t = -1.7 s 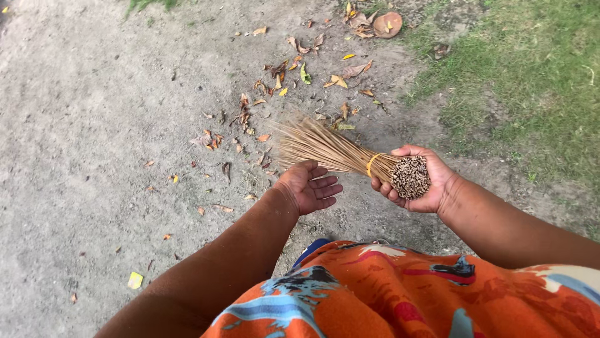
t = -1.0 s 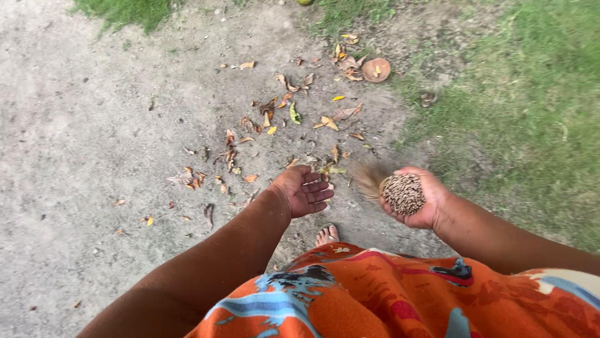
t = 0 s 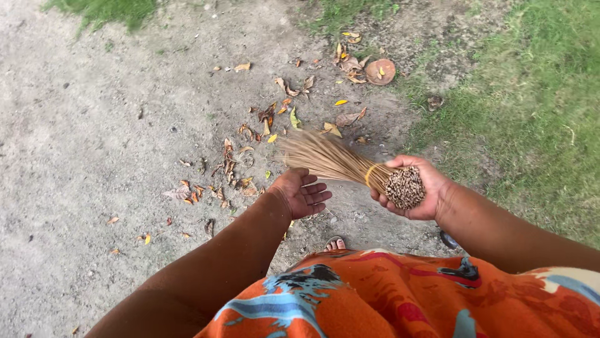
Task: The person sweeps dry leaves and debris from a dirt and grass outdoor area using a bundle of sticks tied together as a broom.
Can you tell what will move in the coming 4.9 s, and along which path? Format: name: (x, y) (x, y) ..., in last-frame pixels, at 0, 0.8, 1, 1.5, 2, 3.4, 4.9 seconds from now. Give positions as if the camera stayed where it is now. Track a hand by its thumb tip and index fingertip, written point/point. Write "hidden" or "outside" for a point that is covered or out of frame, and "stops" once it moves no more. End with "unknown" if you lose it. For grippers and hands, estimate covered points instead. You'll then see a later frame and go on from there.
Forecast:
stick broom with yellow band: (361, 170) (407, 117) (415, 90) (452, 81) (468, 49) outside outside
pile of dry leaves: (246, 146) (271, 118) (288, 109) (302, 93) stops
left hand: (307, 170)/(319, 178) (334, 124)/(343, 134) (362, 101)/(369, 112) (360, 104)/(367, 115) (377, 79)/(383, 90) outside/(338, 7) (325, 7)/(335, 21)
right hand: (389, 162)/(374, 177) (435, 103)/(420, 119) (457, 79)/(435, 99) (461, 64)/(451, 77) (475, 44)/(464, 58) outside outside

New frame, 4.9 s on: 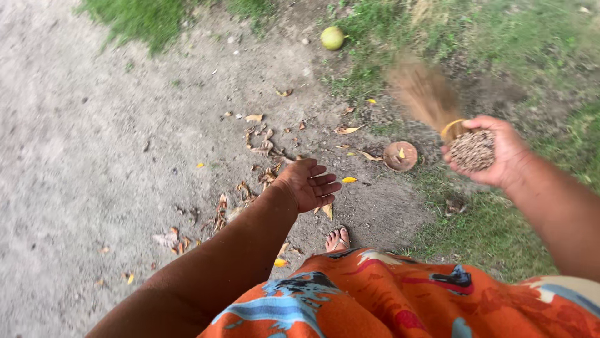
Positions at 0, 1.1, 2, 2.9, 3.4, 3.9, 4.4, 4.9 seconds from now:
stick broom with yellow band: (448, 123) (385, 129) (426, 186) (539, 244) (392, 268) (280, 260) (329, 246) (371, 246)
pile of dry leaves: (251, 178) (251, 178) (281, 217) (275, 229) (230, 251) (192, 264) (241, 190) (241, 190)
left hand: (315, 160)/(327, 169) (283, 199)/(296, 203) (333, 198)/(343, 203) (374, 221)/(383, 224) (282, 254)/(297, 255) (233, 265)/(252, 264) (236, 264)/(254, 263) (272, 256)/(286, 255)
right hand: (467, 124)/(447, 133) (393, 118)/(389, 129) (473, 185)/(447, 197) (562, 245)/(542, 248) (432, 264)/(407, 272) (308, 246)/(293, 260) (335, 237)/(330, 246) (393, 241)/(379, 250)

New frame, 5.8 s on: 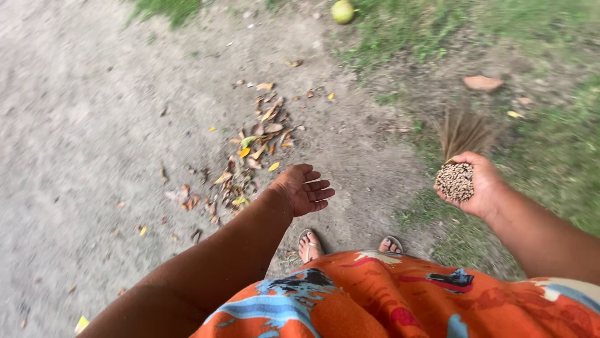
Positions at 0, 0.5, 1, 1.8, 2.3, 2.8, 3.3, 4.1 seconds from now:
stick broom with yellow band: (459, 158) (417, 139) (423, 144) (426, 138) outside outside outside (469, 154)
brown coconut shell half: (483, 83) (476, 94) stops
left hand: (311, 168)/(322, 175) (323, 168)/(334, 174) (324, 177)/(332, 184) (340, 131)/(349, 143) (448, 110)/(453, 125) (472, 137)/(474, 147) (527, 113)/(527, 127) (455, 138)/(486, 174)
right hand: (455, 157)/(447, 164) (441, 142)/(424, 151) (454, 140)/(436, 153) (470, 143)/(445, 152) outside outside outside (501, 141)/(484, 157)

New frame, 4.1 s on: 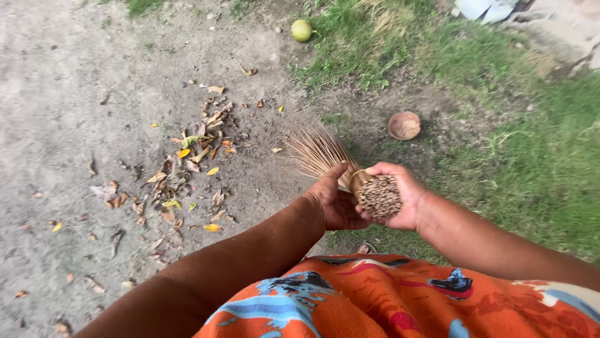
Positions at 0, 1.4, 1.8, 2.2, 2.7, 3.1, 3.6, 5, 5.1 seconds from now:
stick broom with yellow band: (352, 178) (82, 245) (43, 250) (53, 273) (75, 318) (110, 264) (32, 315) outside outside
pile of dry leaves: (187, 155) (55, 173) (39, 181) (37, 185) outside outside outside outside outside
left hand: (344, 162)/(369, 198) (53, 238)/(74, 241) (36, 253)/(59, 259) (56, 272)/(71, 278) (63, 311)/(75, 302) (92, 272)/(88, 262) (21, 322)/(44, 302) outside outside
right hand: (370, 169)/(359, 182) (185, 163)/(200, 170) (161, 174)/(177, 179) (125, 167)/(142, 175) (95, 187)/(114, 193) (93, 179)/(112, 184) (83, 183)/(103, 189) (32, 261)/(54, 260) (13, 291)/(36, 287)

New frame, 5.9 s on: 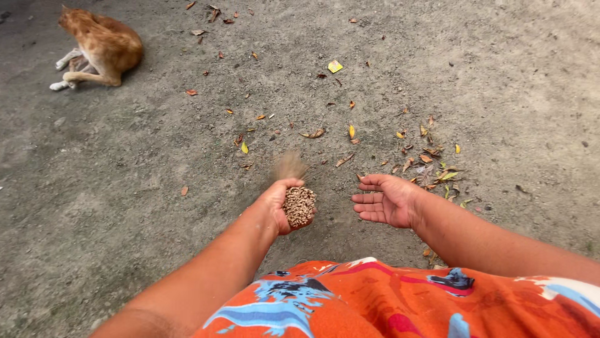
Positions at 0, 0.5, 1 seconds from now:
stick broom with yellow band: (294, 190) (246, 177) (233, 167)
left hand: (301, 182)/(305, 190) (255, 181)/(258, 188) (253, 166)/(257, 172)
right hand: (364, 179)/(359, 187) (327, 161)/(324, 170) (332, 119)/(330, 129)

